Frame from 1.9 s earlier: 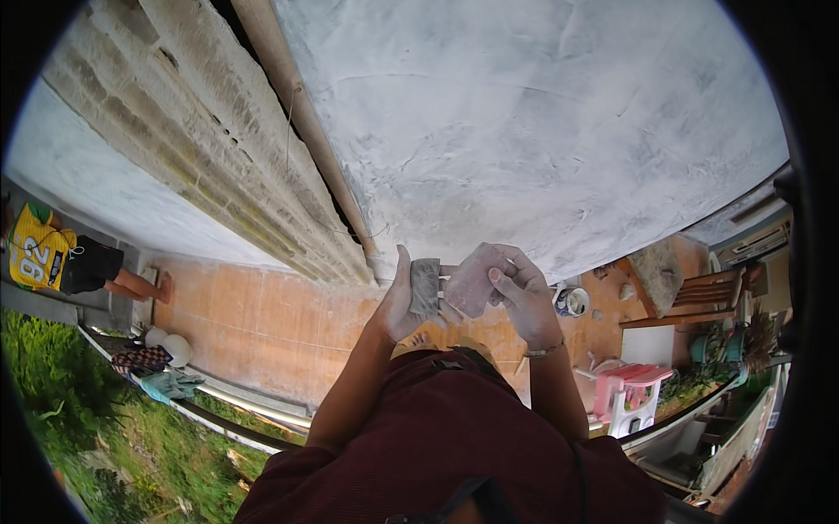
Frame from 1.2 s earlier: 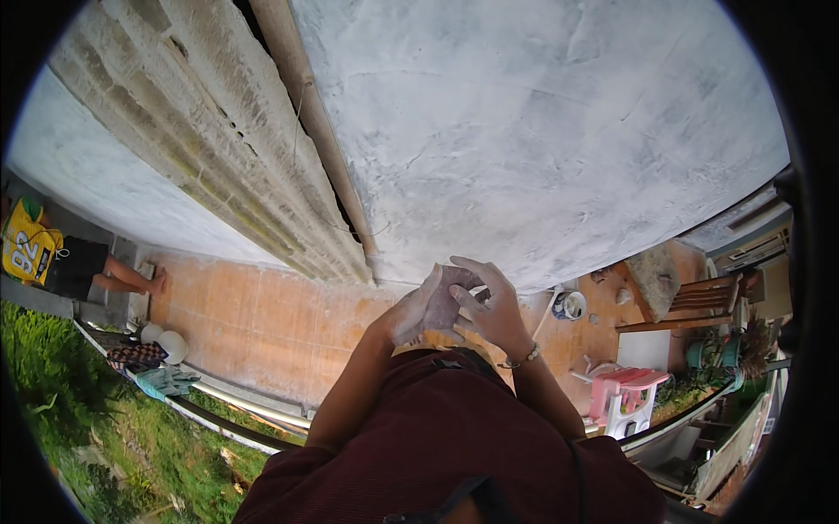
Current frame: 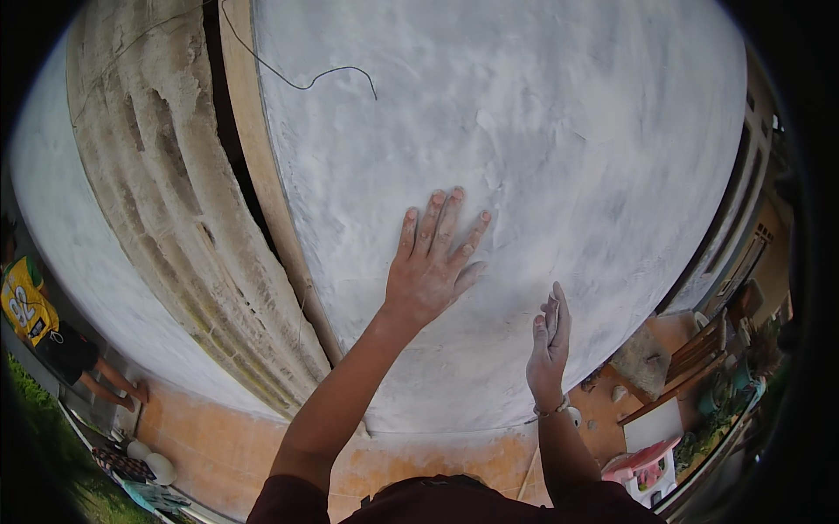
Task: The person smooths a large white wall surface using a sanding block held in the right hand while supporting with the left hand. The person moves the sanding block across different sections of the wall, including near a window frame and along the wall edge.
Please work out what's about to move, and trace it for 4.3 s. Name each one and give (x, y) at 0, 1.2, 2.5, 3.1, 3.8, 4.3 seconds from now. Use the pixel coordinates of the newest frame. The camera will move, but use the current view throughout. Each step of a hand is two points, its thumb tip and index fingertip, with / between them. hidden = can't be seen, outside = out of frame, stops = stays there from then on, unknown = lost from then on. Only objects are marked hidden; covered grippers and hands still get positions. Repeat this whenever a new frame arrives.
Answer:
dark grey sanding block: hidden (435, 322) (434, 267) (380, 286) (377, 295) (367, 281)
dusty sandpaper sheet: (552, 314) (431, 320) (427, 258) (373, 276) (370, 287) (360, 271)
left hand: (481, 263)/(490, 213) (408, 228)/(390, 182) (394, 341)/(353, 304) (391, 345)/(359, 316) (375, 353)/(362, 330) (373, 357)/(361, 331)
right hand: (545, 320)/(562, 288) (443, 339)/(422, 332) (433, 278)/(421, 267) (376, 302)/(369, 287) (366, 316)/(362, 302) (354, 299)/(350, 282)

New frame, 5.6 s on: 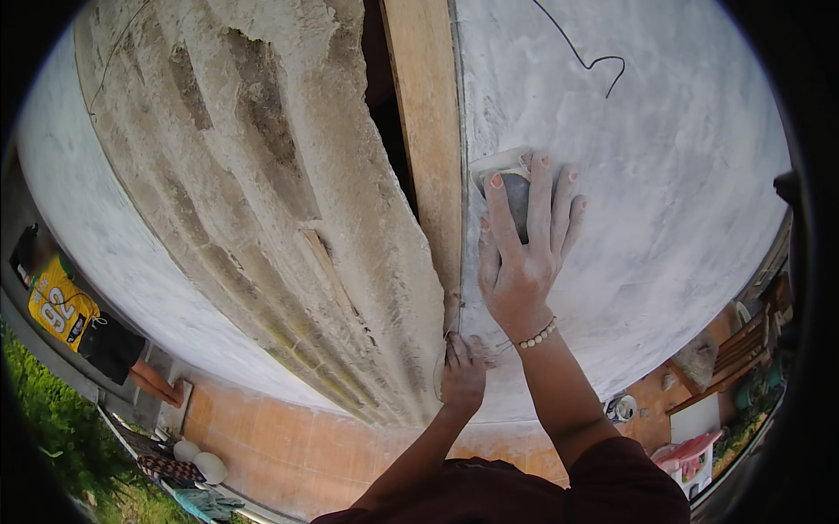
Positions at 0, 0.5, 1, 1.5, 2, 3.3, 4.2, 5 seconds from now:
dark grey sanding block: (513, 200) (506, 179) (490, 211) (496, 219) (516, 6) (616, 30) outside (701, 155)
dusty sandpaper sheet: (505, 181) (496, 160) (479, 194) (485, 198) outside (605, 10) outside (700, 146)
left hand: (475, 361)/(469, 335) (475, 361)/(467, 335) (475, 361)/(470, 335) (497, 367)/(469, 336) (513, 361)/(472, 335) (545, 143)/(502, 64) (549, 19)/outside (547, 46)/outside
right hand: (489, 226)/(487, 192) (493, 204)/(480, 166) (481, 233)/(465, 194) (482, 231)/(468, 196) (496, 49)/outside (599, 70)/(600, 6) unknown

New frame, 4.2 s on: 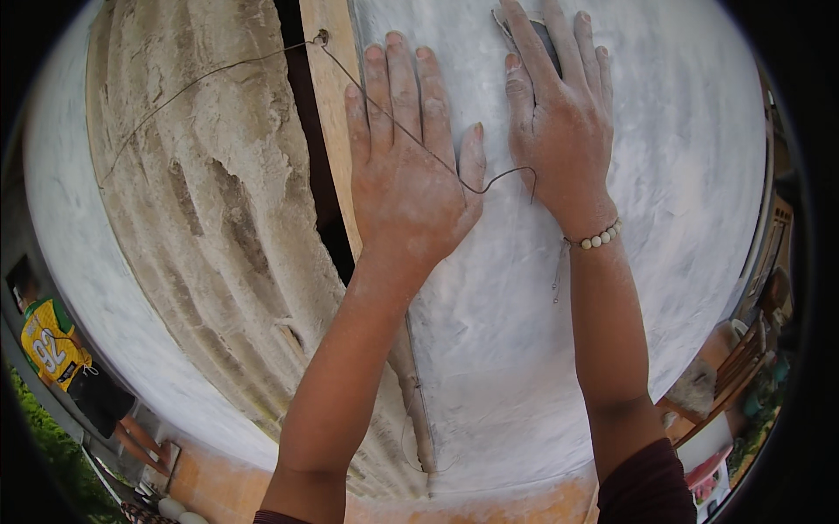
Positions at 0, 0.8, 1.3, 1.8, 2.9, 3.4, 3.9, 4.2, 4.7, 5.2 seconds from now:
dark grey sanding block: (540, 46) (644, 210) (636, 12) (644, 32) (474, 120) (499, 167) (574, 238) (524, 308) (572, 300) (624, 310)
dusty sandpaper sheet: (527, 35) (642, 202) (650, 113) (640, 24) (457, 119) (488, 161) (569, 232) (516, 300) (570, 289) (622, 300)
left hand: (470, 127)/(426, 51) (471, 153)/(434, 71) (498, 73)/outside (465, 111)/(411, 39) (492, 279)/(445, 231) (491, 313)/(454, 277) (480, 314)/(443, 279) (474, 313)/(437, 277) (463, 317)/(428, 282) (462, 321)/(417, 284)
right hand: (512, 57)/(500, 2) (630, 223)/(647, 186) (628, 24)/outside (632, 44)/(639, 5) (459, 149)/(421, 97) (484, 188)/(463, 129) (567, 253)/(572, 207) (514, 319)/(509, 288) (560, 312)/(571, 279) (607, 322)/(621, 294)

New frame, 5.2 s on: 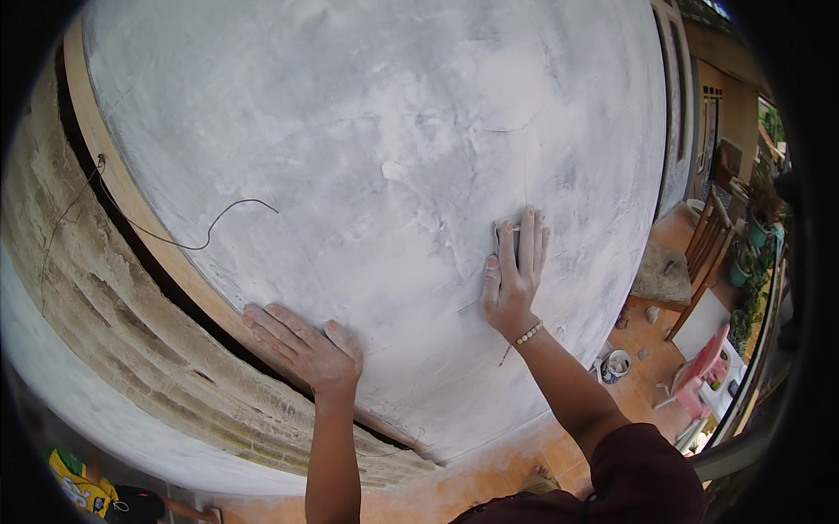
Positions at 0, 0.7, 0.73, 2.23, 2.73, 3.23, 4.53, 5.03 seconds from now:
dark grey sanding block: (515, 245) (545, 277) (561, 267) (571, 252) (577, 166) (548, 137) (532, 135) (548, 137)
dusty sandpaper sheet: (509, 236) (538, 273) (555, 262) (565, 246) (569, 158) (537, 127) (517, 119) (531, 123)
left hand: (328, 318)/(266, 303) (468, 330)/(383, 316) (472, 333)/(388, 314) (469, 336)/(387, 308) (475, 221)/(430, 174) (467, 228)/(427, 184) stops
right hand: (499, 263)/(504, 230) (528, 283)/(521, 257) (539, 279)/(532, 253) (555, 265)/(553, 237) (556, 182)/(557, 147) (536, 154)/(531, 116) (516, 169)/(505, 130) (521, 154)/(510, 121)

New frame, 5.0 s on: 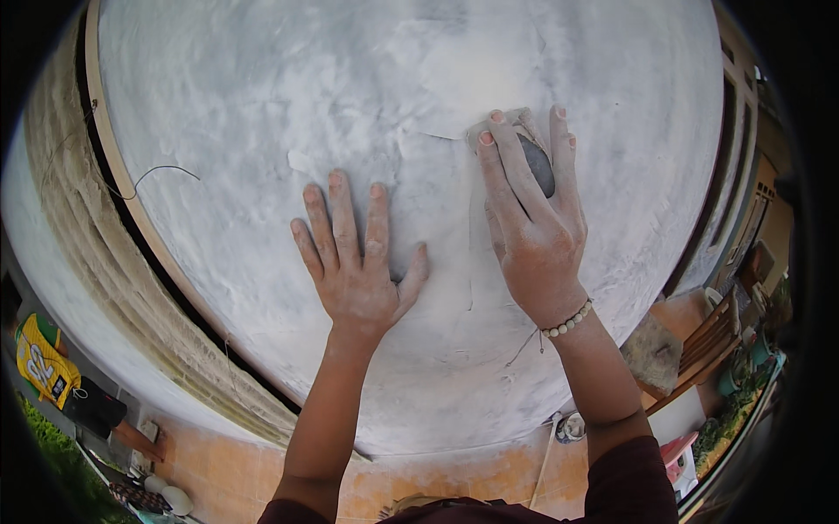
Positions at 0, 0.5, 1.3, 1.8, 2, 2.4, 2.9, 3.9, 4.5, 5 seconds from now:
dark grey sanding block: (531, 161) (539, 140) (554, 177) (570, 131) (578, 141) (567, 130) (537, 190) (643, 174) (645, 201) (640, 147)
dusty sandpaper sheet: (513, 138) (523, 114) (538, 151) (555, 107) (563, 117) (552, 110) (521, 164) (641, 160) (636, 182) (630, 127)
left hand: (413, 242)/(376, 185) (412, 238)/(377, 183) (415, 239)/(374, 180) (457, 181)/(464, 108) (453, 184)/(453, 114) (440, 181)/(431, 108) (427, 176)/(410, 107) (519, 214)/(501, 140) (567, 206)/(558, 139) (589, 242)/(552, 161)
right hand: (493, 172)/(479, 128) (508, 175)/(495, 126) (518, 185)/(507, 140) (538, 175)/(537, 120) (534, 172)/(526, 115) (524, 171)/(522, 119) (510, 201)/(495, 159) (620, 195)/(635, 151) (618, 202)/(619, 160) (613, 186)/(616, 143)

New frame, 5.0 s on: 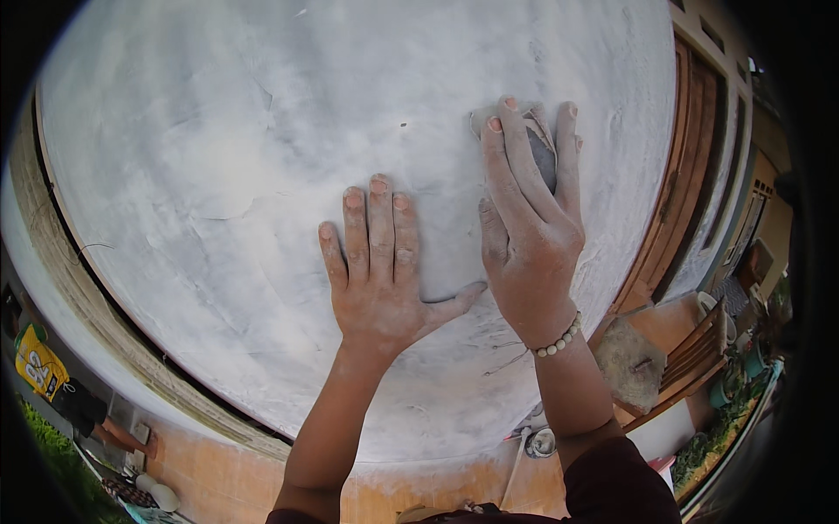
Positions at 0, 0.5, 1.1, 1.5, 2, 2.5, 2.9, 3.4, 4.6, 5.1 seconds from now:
dark grey sanding block: (537, 157) (516, 224) (544, 179) (528, 173) (494, 266) (529, 252) (488, 257) (506, 444) (413, 468) (406, 470)
dusty sandpaper sheet: (520, 132) (505, 199) (530, 154) (511, 146) (478, 246) (513, 234) (475, 236) (506, 444) (441, 470) (427, 471)
left hand: (475, 279)/(397, 195) (480, 289)/(401, 202) (457, 303)/(389, 235) (440, 308)/(379, 251) (433, 310)/(376, 256) (415, 308)/(359, 262) (399, 311)/(352, 271) (463, 450)/(449, 416) (431, 471)/(433, 461) (422, 471)/(420, 459)
right hand: (501, 212)/(491, 159) (507, 233)/(489, 184) (510, 237)/(501, 189) (487, 221)/(484, 160) (477, 278)/(449, 244) (503, 273)/(492, 242) (465, 277)/(450, 248) (520, 435)/(504, 421) (458, 473)/(459, 465) (440, 475)/(484, 442)

